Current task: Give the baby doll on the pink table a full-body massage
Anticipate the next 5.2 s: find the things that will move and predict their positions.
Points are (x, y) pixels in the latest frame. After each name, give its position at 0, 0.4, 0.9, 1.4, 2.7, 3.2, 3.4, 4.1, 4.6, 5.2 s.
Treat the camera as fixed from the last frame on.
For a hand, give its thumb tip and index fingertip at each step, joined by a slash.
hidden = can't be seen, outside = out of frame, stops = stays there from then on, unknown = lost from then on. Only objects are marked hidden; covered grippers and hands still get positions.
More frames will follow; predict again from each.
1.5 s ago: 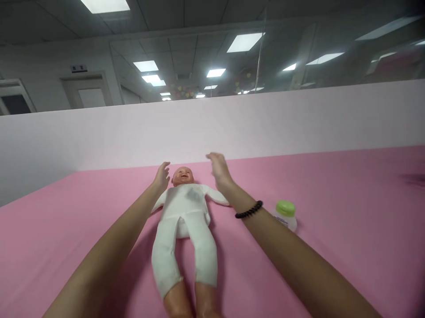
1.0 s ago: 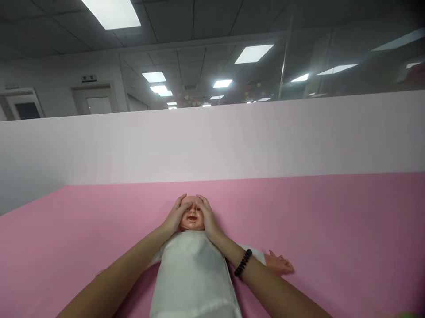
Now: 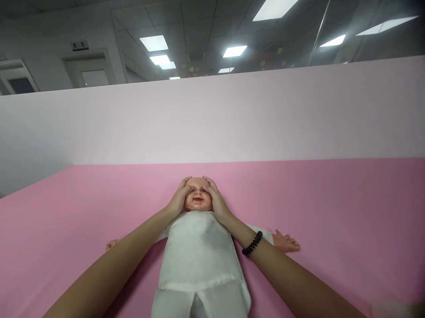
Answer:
left hand: (193, 186)/(193, 178) (193, 186)/(193, 178) (194, 185)/(193, 178) (195, 185)/(193, 178) (194, 208)/(191, 178) stops
right hand: (204, 186)/(203, 177) (204, 187)/(202, 177) (203, 187)/(202, 177) (203, 186)/(202, 177) (201, 208)/(200, 175) (199, 209)/(200, 175) (199, 210)/(200, 175) (198, 210)/(200, 175) (198, 210)/(200, 175) (199, 205)/(200, 176)

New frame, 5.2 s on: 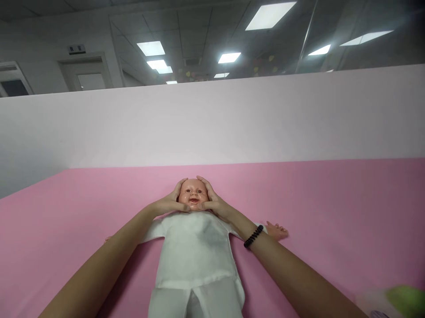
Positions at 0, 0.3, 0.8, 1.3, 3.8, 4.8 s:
small bottle with green cap: (393, 305) (393, 305) (393, 305) (364, 301) outside outside
left hand: (191, 208)/(187, 178) (186, 188)/(186, 179) (171, 219)/(174, 210) (231, 250)/(238, 232) (191, 254)/(193, 238) (192, 259)/(192, 234)
right hand: (196, 205)/(197, 177) (201, 189)/(203, 177) (235, 228)/(233, 207) outside/(353, 269) unknown

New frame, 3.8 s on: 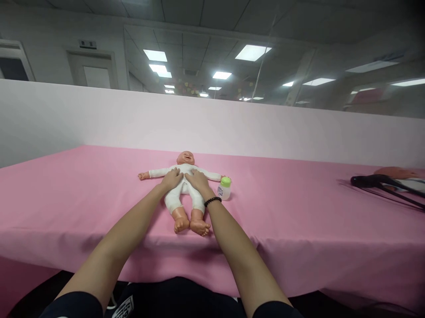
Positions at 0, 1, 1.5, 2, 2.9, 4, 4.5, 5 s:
left hand: (184, 173)/(185, 172) (184, 175)/(184, 171) (185, 174)/(186, 170) (185, 175)/(191, 172) (184, 174)/(180, 174) (186, 175)/(189, 169) (156, 177)/(152, 171) (159, 165)/(142, 156)

